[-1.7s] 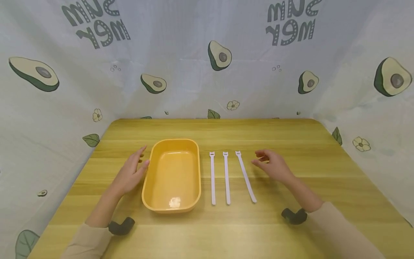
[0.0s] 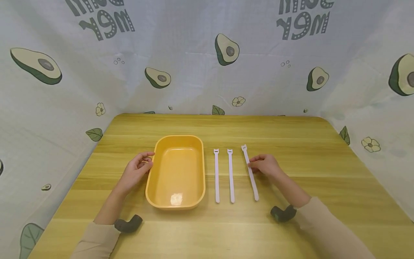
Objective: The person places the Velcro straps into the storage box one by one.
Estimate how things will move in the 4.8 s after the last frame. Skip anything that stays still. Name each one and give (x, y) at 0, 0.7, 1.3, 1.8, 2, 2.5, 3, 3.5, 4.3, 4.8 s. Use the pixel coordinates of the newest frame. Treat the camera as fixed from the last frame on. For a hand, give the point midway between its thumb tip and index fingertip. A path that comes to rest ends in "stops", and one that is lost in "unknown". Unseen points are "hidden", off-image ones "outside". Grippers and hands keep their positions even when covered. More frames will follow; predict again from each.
white Velcro strap: (250, 173) (239, 170) (226, 169) (213, 168) (206, 167) (192, 166) (175, 166) (167, 168) (166, 176) (163, 177)
right hand: (256, 165) (246, 161) (233, 161) (220, 159) (214, 158) (199, 156) (184, 156) (177, 159) (175, 168) (174, 170)

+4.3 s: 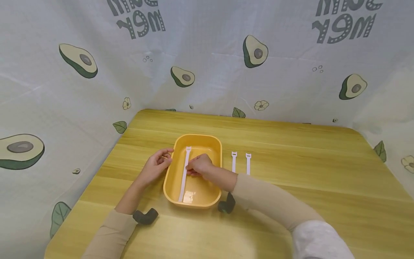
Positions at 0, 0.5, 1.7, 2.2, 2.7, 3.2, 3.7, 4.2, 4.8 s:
white Velcro strap: (248, 173) (248, 173) (248, 173) (248, 173) (248, 173) (256, 182) (257, 182) (256, 181) (252, 178)
right hand: (193, 168) (192, 169) (207, 168) (229, 172) (251, 175) (261, 173) (258, 175) (258, 173) (255, 168)

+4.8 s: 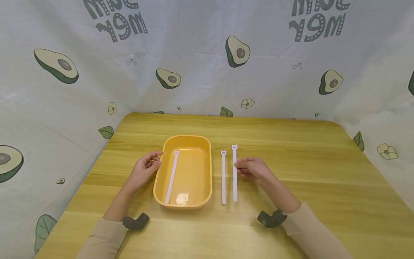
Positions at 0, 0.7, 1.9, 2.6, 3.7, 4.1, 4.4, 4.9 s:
white Velcro strap: (235, 173) (226, 171) (204, 168) (186, 167) (178, 169) (179, 175) stops
right hand: (243, 164) (235, 162) (212, 159) (193, 158) (186, 162) (187, 166) (189, 169) (190, 170)

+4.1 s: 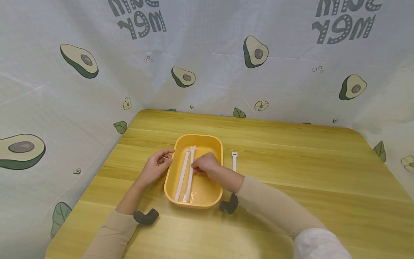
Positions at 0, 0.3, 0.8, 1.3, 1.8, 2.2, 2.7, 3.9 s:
right hand: (198, 166) (200, 169) (201, 170) (201, 171) (198, 167) (200, 163) (218, 158) (244, 167)

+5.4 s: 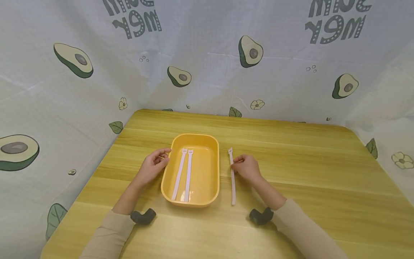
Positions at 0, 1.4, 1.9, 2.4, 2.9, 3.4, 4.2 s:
white Velcro strap: (233, 176) (215, 169) (204, 168) (194, 167) (191, 170) (193, 173) (194, 176)
right hand: (240, 166) (223, 158) (214, 156) (203, 156) (201, 159) (205, 163) (205, 167)

